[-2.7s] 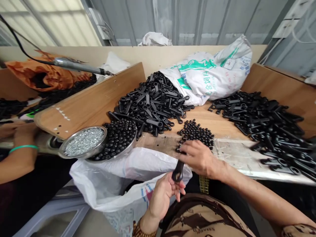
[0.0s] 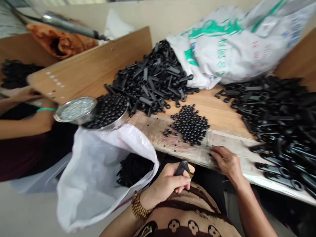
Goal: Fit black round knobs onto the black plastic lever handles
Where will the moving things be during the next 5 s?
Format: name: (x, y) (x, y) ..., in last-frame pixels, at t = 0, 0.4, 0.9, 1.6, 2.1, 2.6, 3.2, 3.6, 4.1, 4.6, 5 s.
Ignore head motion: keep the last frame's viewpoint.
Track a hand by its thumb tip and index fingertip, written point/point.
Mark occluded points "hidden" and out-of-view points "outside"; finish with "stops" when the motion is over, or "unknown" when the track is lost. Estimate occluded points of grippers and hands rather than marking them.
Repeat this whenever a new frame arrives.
black plastic lever handle: (182, 169) (185, 150) (186, 145) (202, 149) (205, 151) (219, 147) (219, 156) hidden hidden hidden hidden
black round knob: hidden hidden (201, 143) (213, 149) (213, 152) hidden hidden hidden hidden hidden hidden
left hand: (189, 179)/(192, 176) (192, 156)/(192, 155) (191, 150)/(193, 150) (201, 149)/(205, 146) (199, 151)/(204, 143) (209, 146)/(214, 141) (210, 152)/(214, 152) (213, 140)/(215, 131) unknown
right hand: (214, 152)/(212, 150) (208, 148)/(205, 146) (201, 144)/(199, 144) (216, 150)/(212, 148) (217, 150)/(214, 152) (231, 147)/(229, 144) (225, 162)/(221, 157) (308, 138)/(305, 139) (280, 133)/(283, 128) (209, 126)/(205, 125) (213, 132)/(210, 132)

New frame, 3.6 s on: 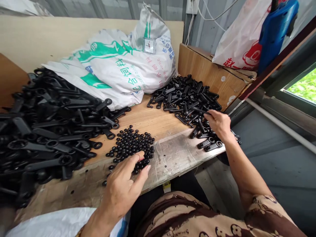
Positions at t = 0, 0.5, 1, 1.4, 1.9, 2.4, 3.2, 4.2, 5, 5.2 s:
black plastic lever handle: hidden hidden hidden (51, 173) (82, 173) (160, 229) (176, 181) (147, 200) (167, 173) (168, 171)
black round knob: hidden hidden hidden hidden (153, 138) (179, 156) (193, 168) (157, 201) (176, 171) (176, 170)
right hand: (205, 116)/(206, 116) (193, 121)/(194, 115) (151, 142)/(150, 141) (159, 144)/(157, 145) (153, 140)/(154, 140) (181, 158)/(175, 155) (196, 172)/(190, 166) (159, 207)/(155, 197) (178, 173)/(173, 169) (178, 172)/(173, 168)

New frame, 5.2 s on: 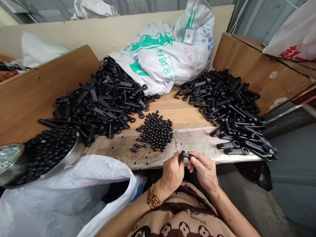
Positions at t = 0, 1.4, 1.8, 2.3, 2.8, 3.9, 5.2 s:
black round knob: hidden hidden hidden hidden hidden (179, 156) (172, 153)
left hand: (182, 157)/(184, 158) (111, 182)/(119, 173) (68, 144)/(76, 139) (92, 132)/(91, 122) (91, 132)/(91, 123) (165, 159)/(169, 150) (161, 154)/(166, 143)
right hand: (192, 159)/(188, 154) (214, 124)/(215, 118) (169, 143)/(169, 138) (176, 144)/(175, 139) (175, 143)/(175, 139) (179, 161)/(178, 154) (174, 154)/(172, 150)

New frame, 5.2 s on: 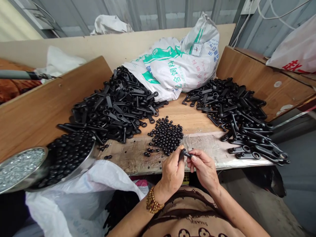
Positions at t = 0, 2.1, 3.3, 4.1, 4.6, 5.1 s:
handful of black round knobs: (106, 153) (106, 153) (101, 148) (149, 135) hidden hidden
left hand: (179, 158)/(183, 147) (145, 154)/(149, 145) (116, 155)/(113, 157) (144, 136)/(145, 134) (111, 146)/(112, 147) (111, 152)/(112, 153)
right hand: (193, 157)/(190, 154) (235, 103)/(235, 104) (195, 151)/(193, 149) unknown

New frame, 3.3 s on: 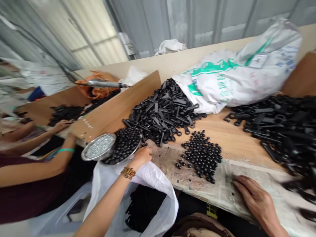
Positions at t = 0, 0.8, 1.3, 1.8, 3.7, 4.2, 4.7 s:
handful of black round knobs: (145, 145) (185, 146) hidden hidden hidden hidden hidden
left hand: (154, 155)/(151, 155) (181, 146)/(182, 144) (152, 146)/(152, 146) (151, 150)/(150, 152) unknown

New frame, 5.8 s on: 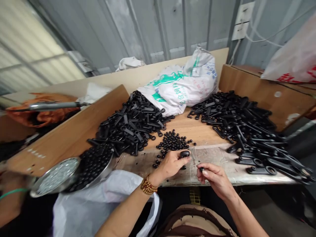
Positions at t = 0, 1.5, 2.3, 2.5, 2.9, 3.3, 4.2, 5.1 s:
black plastic lever handle: (184, 155) (188, 162) (203, 157) (233, 142) hidden hidden hidden hidden
black round knob: (201, 169) (196, 163) (214, 150) hidden hidden hidden hidden hidden
black plastic lever handle: hidden hidden hidden hidden hidden hidden (165, 117) (183, 151)
black round knob: hidden hidden hidden hidden hidden hidden (192, 142) (195, 150)
left hand: (189, 159)/(190, 158) (187, 165)/(189, 154) (203, 162)/(201, 147) (197, 162)/(191, 145) (184, 164)/(182, 154) (147, 154)/(148, 149) (163, 126)/(166, 126) (186, 155)/(185, 159)
right hand: (202, 173)/(198, 168) (198, 167)/(195, 161) (212, 152)/(208, 154) (243, 137)/(238, 137) (249, 123)/(247, 125) (221, 134)/(221, 130) (190, 149)/(186, 148) (197, 150)/(193, 148)

